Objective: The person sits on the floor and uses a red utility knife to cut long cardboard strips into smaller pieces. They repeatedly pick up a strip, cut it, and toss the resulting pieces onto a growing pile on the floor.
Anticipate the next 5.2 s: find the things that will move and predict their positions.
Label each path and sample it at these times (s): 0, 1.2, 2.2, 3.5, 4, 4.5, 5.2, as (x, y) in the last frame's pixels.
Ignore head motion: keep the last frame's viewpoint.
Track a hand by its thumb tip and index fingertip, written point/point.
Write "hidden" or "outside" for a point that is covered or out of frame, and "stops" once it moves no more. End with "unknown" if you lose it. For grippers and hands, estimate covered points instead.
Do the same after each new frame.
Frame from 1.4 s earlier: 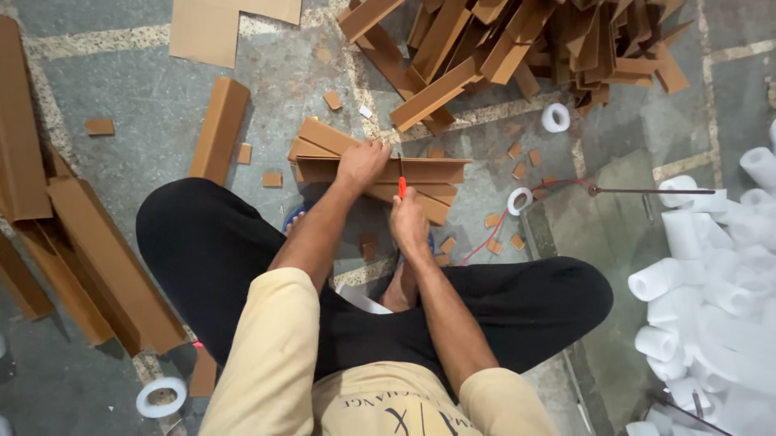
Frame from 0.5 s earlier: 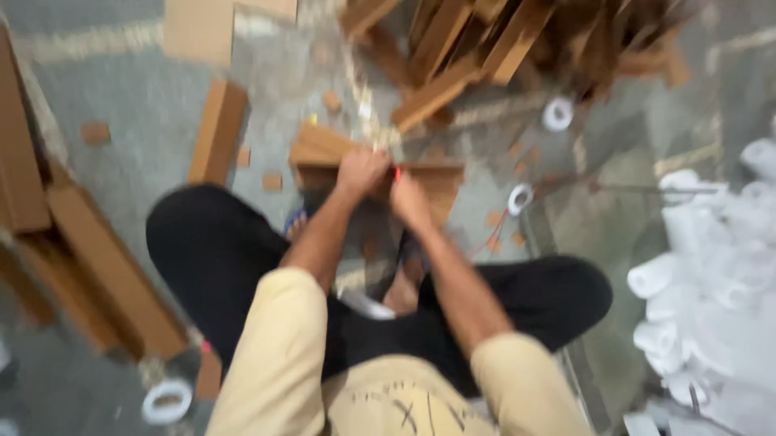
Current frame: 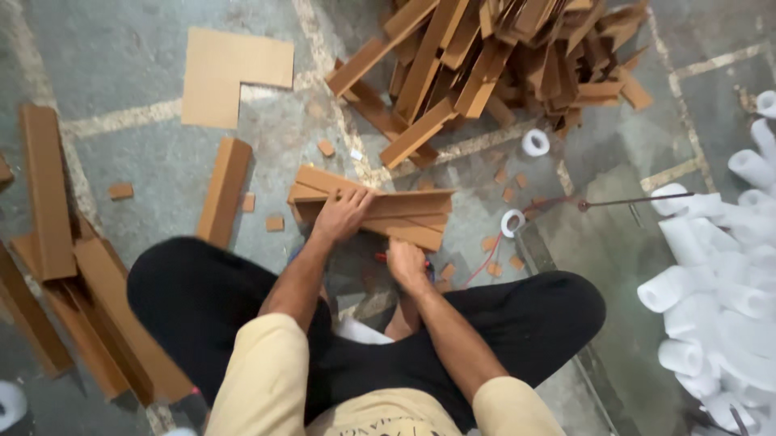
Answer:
notched cardboard template strip: (373, 207) (368, 227) (368, 227) (355, 226) (356, 234) (360, 223) (353, 223)
angled brown cardboard strip: (373, 199) (463, 163) (435, 173) outside stops
angled brown cardboard strip: (224, 194) (224, 194) (224, 194) (212, 208) (192, 195) (353, 170) (351, 213)
left hand: (360, 214)/(369, 193) (438, 180)/(433, 184) (418, 176)/(412, 174) (224, 233)/(190, 219) (194, 210)/(182, 195) (343, 164)/(341, 166) (294, 200)/(296, 200)
right hand: (385, 245)/(390, 243) (459, 186)/(456, 178) (426, 188)/(426, 191) (401, 213)/(401, 206) (407, 222)/(399, 210) (401, 211)/(396, 201) (416, 219)/(415, 209)

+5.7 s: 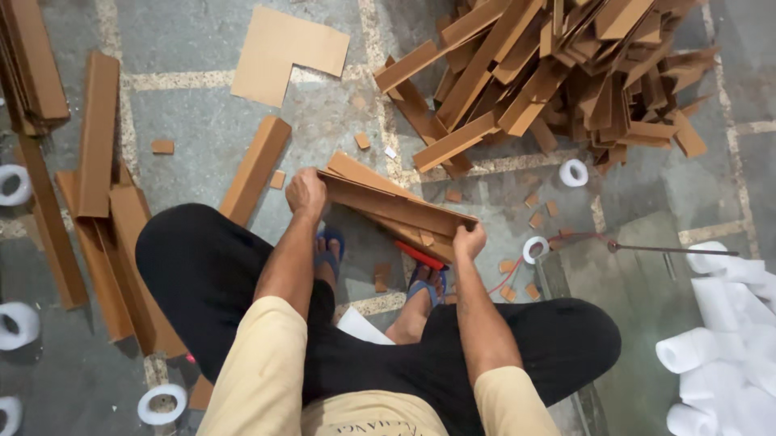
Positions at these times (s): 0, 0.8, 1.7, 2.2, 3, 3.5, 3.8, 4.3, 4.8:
red utility knife: (418, 256) (418, 256) (418, 256) (402, 236) (416, 207) (397, 197) (395, 194) (392, 182) (400, 191)
notched cardboard template strip: (394, 208) (381, 203) (395, 192) (392, 191) (390, 187) (390, 182) stops
angled brown cardboard strip: (394, 201) (382, 196) (397, 189) (394, 189) (392, 183) (393, 178) stops
left hand: (313, 175)/(315, 173) (339, 149)/(337, 133) (380, 178)/(382, 178) (381, 177)/(382, 177) (382, 177)/(384, 177) stops
right hand: (462, 218)/(468, 210) (406, 223)/(407, 211) (455, 240)/(460, 237) (415, 256)/(418, 254) (417, 223)/(424, 209) (396, 213)/(407, 204) (396, 214)/(406, 205) (396, 205)/(407, 204) (404, 213)/(415, 211)

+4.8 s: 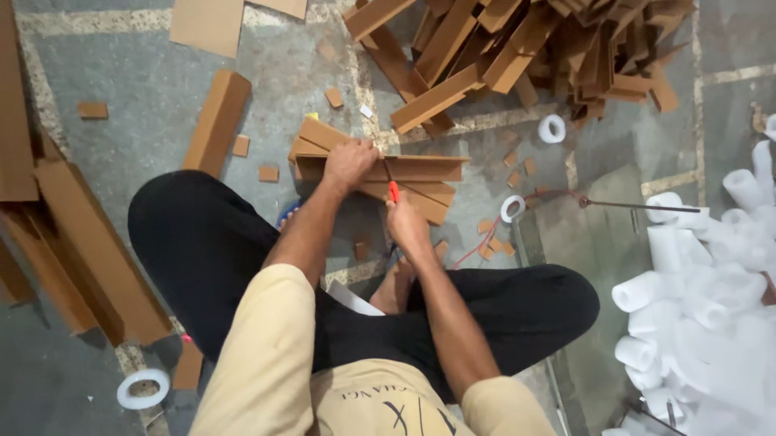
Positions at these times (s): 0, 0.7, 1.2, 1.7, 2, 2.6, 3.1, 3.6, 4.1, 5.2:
red utility knife: (394, 191) (398, 193) (389, 178) (395, 246) (392, 236) stops
notched cardboard template strip: (380, 170) (377, 176) (375, 177) (387, 190) (385, 195) (388, 216) (381, 214) (381, 214) (402, 195) (368, 194)
angled brown cardboard strip: (380, 162) (377, 172) (374, 174) (383, 178) (380, 178) (400, 130) (458, 145) (439, 156) (436, 138) outside
angled brown cardboard strip: (216, 126) (216, 126) (216, 126) (216, 126) (216, 126) (216, 126) (216, 126) (216, 126) (216, 126) (209, 161)
left hand: (368, 167)/(371, 162) (375, 167)/(377, 164) (376, 168)/(376, 166) (368, 193)/(380, 174) (362, 201)/(377, 179) (398, 192)/(401, 168) (461, 157)/(462, 162) (465, 158)/(462, 154) (440, 149)/(435, 138) (202, 188)/(189, 181)
right hand: (391, 204)/(401, 200) (391, 201)/(401, 201) (392, 183)/(395, 184) (387, 237)/(387, 234) (392, 205)/(395, 194) (434, 155)/(436, 143) (468, 178)/(465, 174) (467, 174)/(454, 177) (403, 215)/(401, 202) (411, 196)/(422, 183)

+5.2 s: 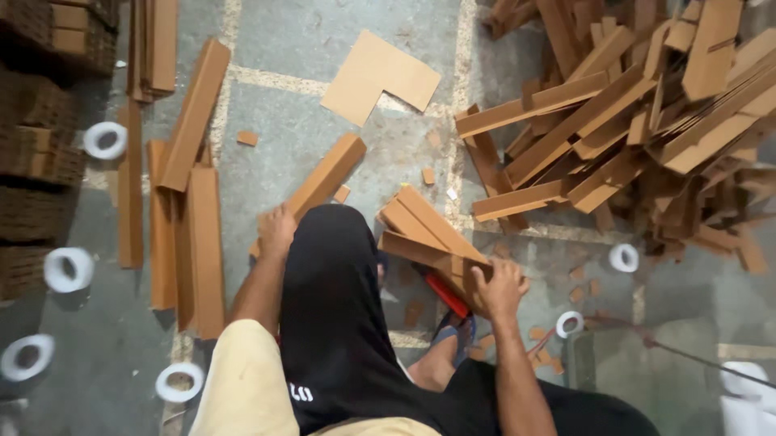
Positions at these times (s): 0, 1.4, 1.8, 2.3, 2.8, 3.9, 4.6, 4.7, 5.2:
red utility knife: (446, 294) (446, 294) (446, 294) (446, 294) (446, 294) (455, 296) (461, 265) (462, 264) (458, 251)
notched cardboard template strip: (439, 259) (456, 267) (442, 258) (449, 264) (456, 258) (454, 253) (456, 243) stops
angled brown cardboard strip: (309, 194) (456, 248) (441, 250) (448, 256) (454, 250) (454, 246) (455, 236) stops
left hand: (296, 215)/(287, 206) (435, 240)/(432, 232) (383, 223)/(388, 220) (381, 213)/(383, 210) (377, 204)/(378, 196) (442, 234)/(443, 233) stops
right hand: (476, 272)/(489, 263) (482, 277)/(485, 269) (495, 278)/(500, 261) (513, 285)/(517, 282) (521, 294)/(534, 290) (453, 303)/(455, 291) (450, 273)/(462, 265) (450, 273)/(460, 266) (448, 261)/(457, 262)

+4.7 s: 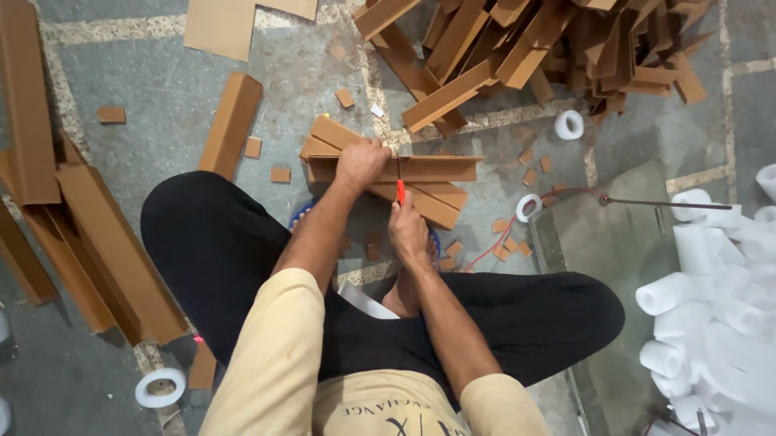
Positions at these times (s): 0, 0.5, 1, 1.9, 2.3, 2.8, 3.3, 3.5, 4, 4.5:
red utility knife: (401, 191) (398, 178) (406, 201) (407, 185) (405, 181) (393, 237) (401, 255) stops
notched cardboard template strip: (393, 170) (390, 170) (390, 174) (388, 172) (387, 176) (399, 184) (396, 197) (397, 197) (397, 210) (397, 210)
angled brown cardboard strip: (393, 162) (391, 165) (391, 165) (388, 165) (387, 167) (397, 171) (395, 176) (396, 169) (493, 121) (484, 154)
left hand: (380, 158)/(381, 157) (382, 164)/(383, 159) (381, 164)/(384, 159) (386, 165)/(387, 162) (387, 157)/(389, 152) (383, 185)/(395, 166) (384, 197)/(390, 188) (384, 198)/(387, 192) (465, 160)/(465, 152) (472, 166)/(465, 159)
right hand: (395, 203)/(404, 193) (393, 191)/(403, 188) (402, 209)/(411, 206) (402, 196)/(415, 194) (400, 184)/(410, 182) (398, 244)/(403, 232) (405, 183)/(404, 172) (411, 168)/(408, 167) (476, 150)/(475, 145) (472, 170)/(469, 162)

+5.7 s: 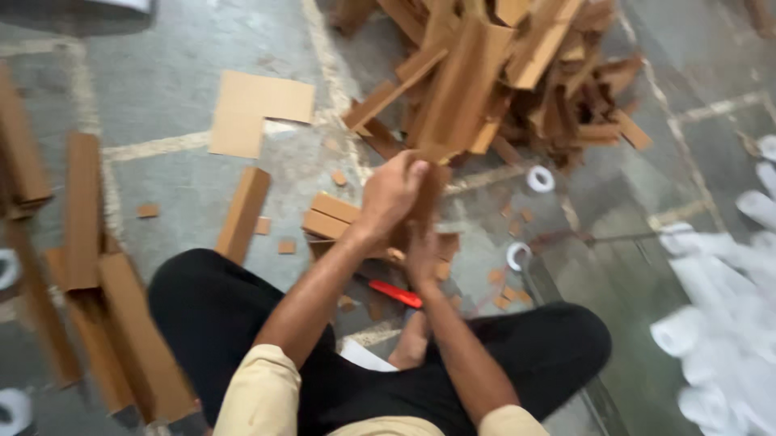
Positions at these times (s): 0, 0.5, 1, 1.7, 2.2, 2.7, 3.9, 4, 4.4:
angled brown cardboard strip: (451, 127) (543, 34) (543, 34) hidden hidden hidden hidden hidden hidden
angled brown cardboard strip: (242, 217) (242, 217) (233, 233) (220, 266) (239, 242) stops
long angled cardboard strips: (145, 335) (145, 335) (145, 335) (145, 335) (145, 335) (140, 329) (213, 281) (206, 281) (206, 276)
left hand: (421, 164)/(413, 152) (214, 202)/(200, 195) (212, 269)/(205, 268) (247, 294)/(215, 284) (259, 268)/(234, 257) (190, 339)/(139, 342) (235, 310)/(202, 316) (231, 305)/(198, 313) (227, 287)/(215, 279)
right hand: (418, 231)/(425, 218) (465, 175)/(469, 168) (416, 258)/(412, 246) (411, 253)/(410, 239) (405, 250)/(416, 239) (406, 249)/(420, 236) (408, 251)/(412, 242) stops

